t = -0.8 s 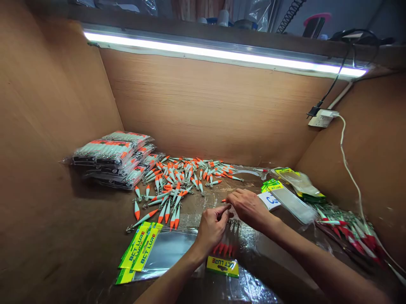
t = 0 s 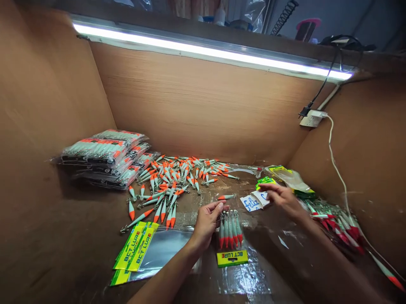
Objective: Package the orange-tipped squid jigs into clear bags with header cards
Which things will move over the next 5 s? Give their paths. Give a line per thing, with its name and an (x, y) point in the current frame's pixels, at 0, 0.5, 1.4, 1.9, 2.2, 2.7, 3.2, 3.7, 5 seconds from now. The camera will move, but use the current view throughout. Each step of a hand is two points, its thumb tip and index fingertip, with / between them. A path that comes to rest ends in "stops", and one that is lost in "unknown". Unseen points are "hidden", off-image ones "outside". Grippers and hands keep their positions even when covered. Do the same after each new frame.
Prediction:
clear bag of squid jigs with yellow header card: (230, 236) (231, 248) (236, 259) (236, 261) (238, 268) (193, 242) (135, 234) (75, 225) (75, 225)
white paper card with blue lettering: (255, 201) (258, 200) (258, 200) (258, 200) (258, 200) (258, 200) (256, 200) (236, 261) (214, 215)
left hand: (224, 204)/(226, 202) (229, 217)/(226, 222) (230, 252)/(234, 231) (227, 266)/(229, 228) (232, 248)/(231, 232) (186, 233)/(181, 214) unknown
right hand: (268, 191)/(260, 185) (235, 219)/(233, 221) (245, 236)/(233, 233) (255, 237)/(245, 234) (250, 230)/(243, 222) (254, 217)/(248, 215) (260, 199)/(257, 197) (229, 203)/(218, 194) (226, 176)/(224, 174)

